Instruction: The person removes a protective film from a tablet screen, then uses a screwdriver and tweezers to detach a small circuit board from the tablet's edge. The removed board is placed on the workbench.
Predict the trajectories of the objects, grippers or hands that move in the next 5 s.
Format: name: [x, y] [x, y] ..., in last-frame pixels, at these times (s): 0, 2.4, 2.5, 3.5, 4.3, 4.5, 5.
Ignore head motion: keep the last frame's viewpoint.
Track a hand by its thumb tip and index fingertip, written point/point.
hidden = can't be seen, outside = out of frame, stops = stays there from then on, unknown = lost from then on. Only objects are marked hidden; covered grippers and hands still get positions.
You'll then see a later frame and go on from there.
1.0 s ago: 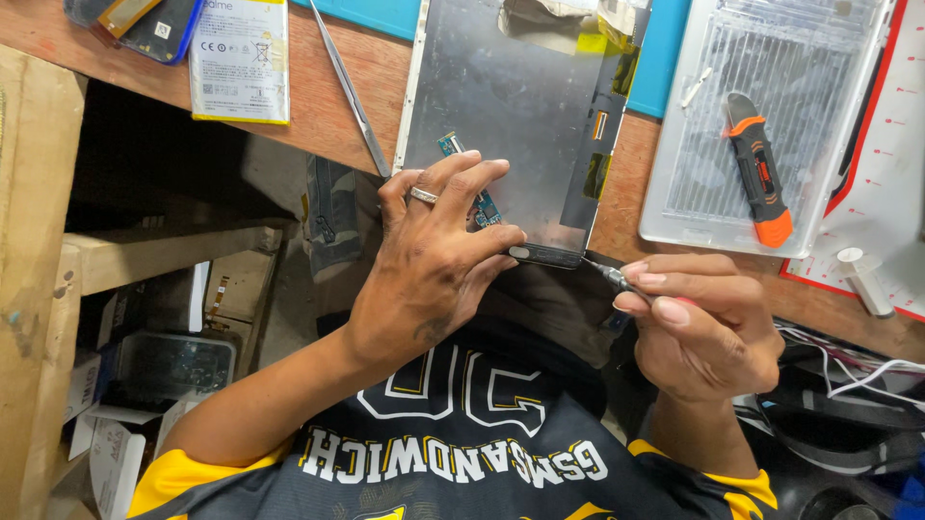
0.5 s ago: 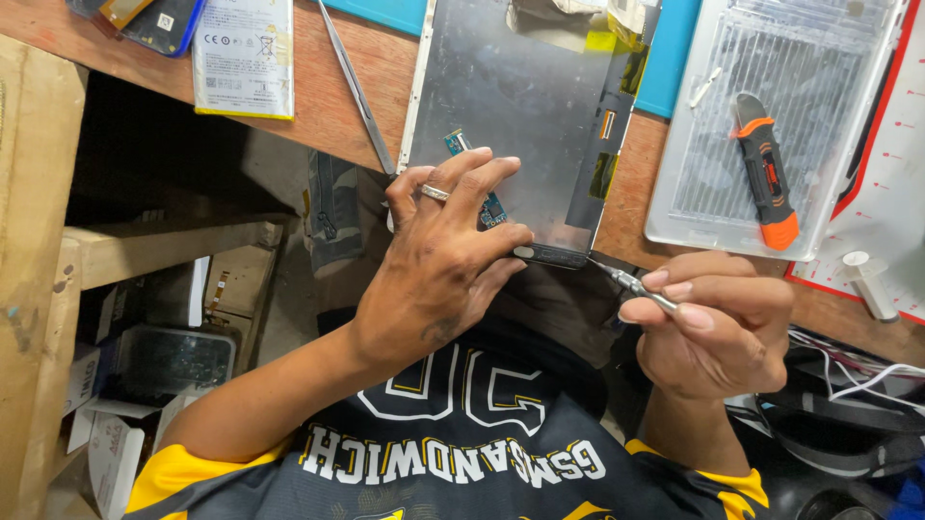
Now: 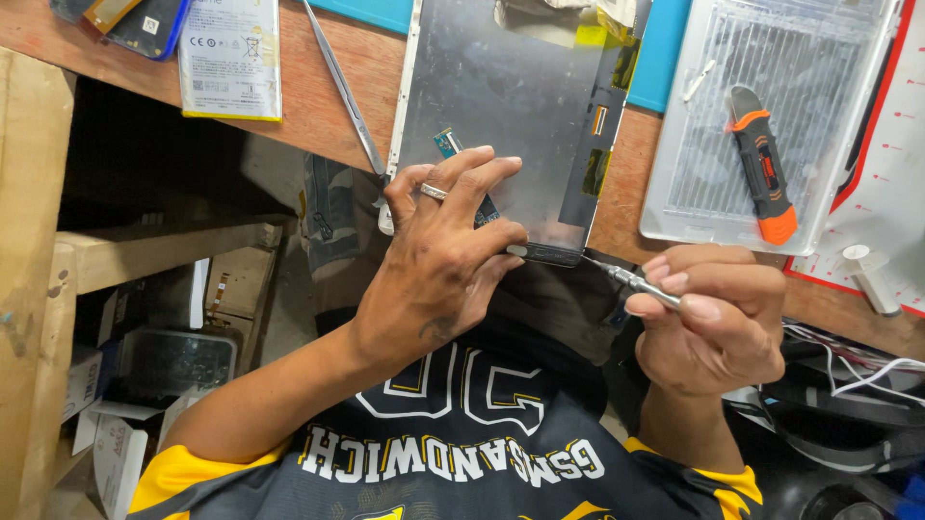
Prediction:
silver screwdriver with red cap: [645, 287] [674, 267] [665, 268] [552, 267] [529, 271] [517, 278] [501, 283]
left hand: [515, 269]/[517, 247] [503, 82]/[520, 81] [516, 222]/[528, 214] [499, 264]/[505, 238] [498, 264]/[503, 241] stops
right hand: [628, 300]/[692, 287] [669, 271]/[779, 254] [650, 270]/[769, 256] [544, 267]/[590, 242] [510, 280]/[569, 265] [502, 283]/[543, 277] [492, 298]/[520, 295]

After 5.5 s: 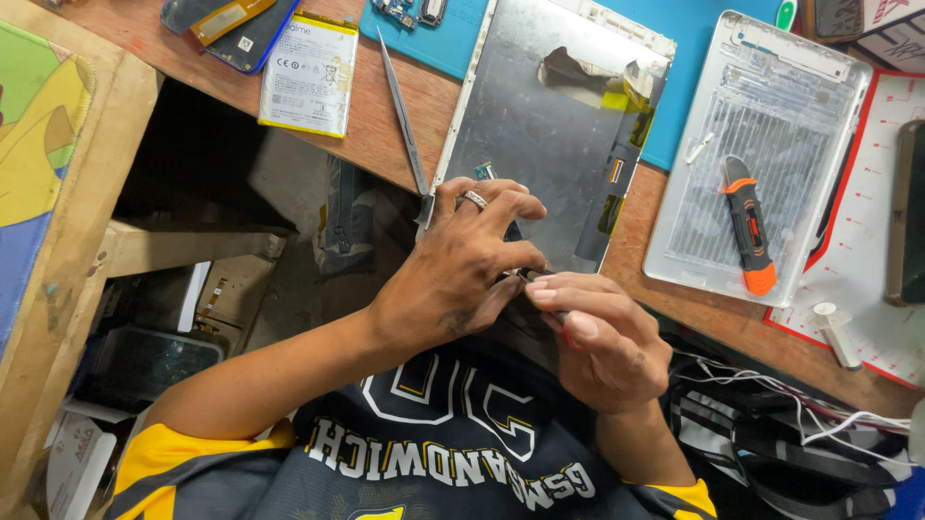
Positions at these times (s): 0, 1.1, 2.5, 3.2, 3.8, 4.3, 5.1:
silver screwdriver with red cap: [551, 309] [573, 295] [582, 291] [565, 310] [565, 303] [558, 307] [592, 291]
left hand: [522, 288]/[539, 272] [529, 288]/[544, 268] [521, 288]/[530, 266] [525, 287]/[529, 267] [525, 285]/[523, 274] [524, 286]/[520, 279] [526, 284]/[522, 269]
right hand: [537, 311]/[573, 311] [548, 302]/[594, 289] [567, 293]/[637, 276] [535, 308]/[588, 303] [540, 312]/[581, 305] [540, 314]/[571, 308] [592, 296]/[645, 276]

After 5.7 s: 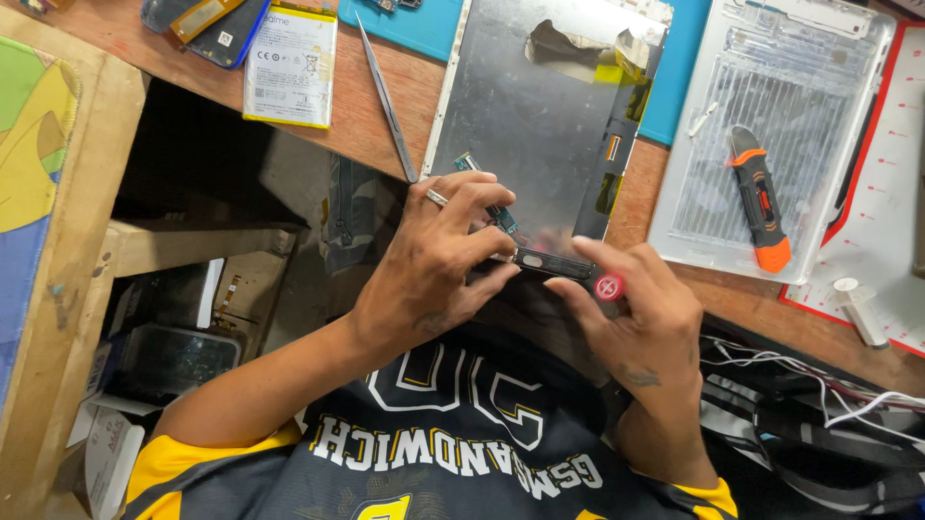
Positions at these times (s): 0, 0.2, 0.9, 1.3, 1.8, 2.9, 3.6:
silver screwdriver with red cap: [608, 287] [594, 291] [611, 283] [606, 279] [613, 280] [624, 289] [625, 305]
left hand: [512, 273]/[504, 256] [512, 275]/[507, 252] [514, 279]/[509, 256] [513, 277]/[507, 256] [513, 277]/[507, 256] [533, 285]/[538, 252] [546, 281]/[543, 259]
right hand: [564, 285]/[594, 237] [558, 286]/[571, 244] [559, 279]/[575, 249] [559, 277]/[573, 251] [556, 283]/[576, 254] [561, 283]/[581, 254] [602, 306]/[695, 285]

